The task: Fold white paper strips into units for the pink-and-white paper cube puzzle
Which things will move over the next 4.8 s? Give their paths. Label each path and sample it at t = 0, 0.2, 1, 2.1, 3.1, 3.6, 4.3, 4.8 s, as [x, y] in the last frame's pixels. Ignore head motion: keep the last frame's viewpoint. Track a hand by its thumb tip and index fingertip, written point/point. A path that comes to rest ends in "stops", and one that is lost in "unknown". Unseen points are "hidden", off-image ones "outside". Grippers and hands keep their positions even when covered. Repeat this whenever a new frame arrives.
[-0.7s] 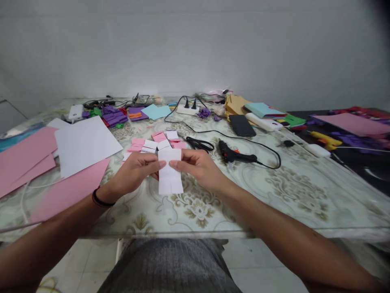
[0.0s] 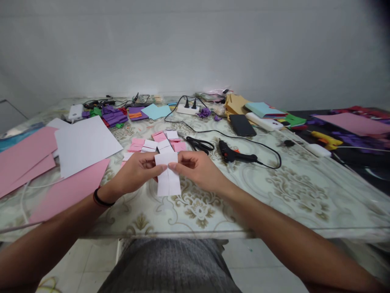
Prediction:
white creased paper strip: [168, 174] [165, 176] [168, 175] [165, 161] [163, 163] [165, 162] [172, 167] [171, 168]
left hand: [168, 166]/[169, 169] [167, 167]/[167, 171] [167, 164]/[159, 176] [162, 159]/[160, 167] [160, 159]/[158, 167] [161, 156]/[161, 165] [167, 164]/[163, 175] [162, 169]/[160, 175]
right hand: [168, 164]/[180, 171] [170, 164]/[178, 170] [166, 164]/[179, 169] [177, 168]/[165, 157] [180, 168]/[164, 157] [177, 169]/[162, 157] [176, 167]/[169, 163] [169, 168]/[166, 157]

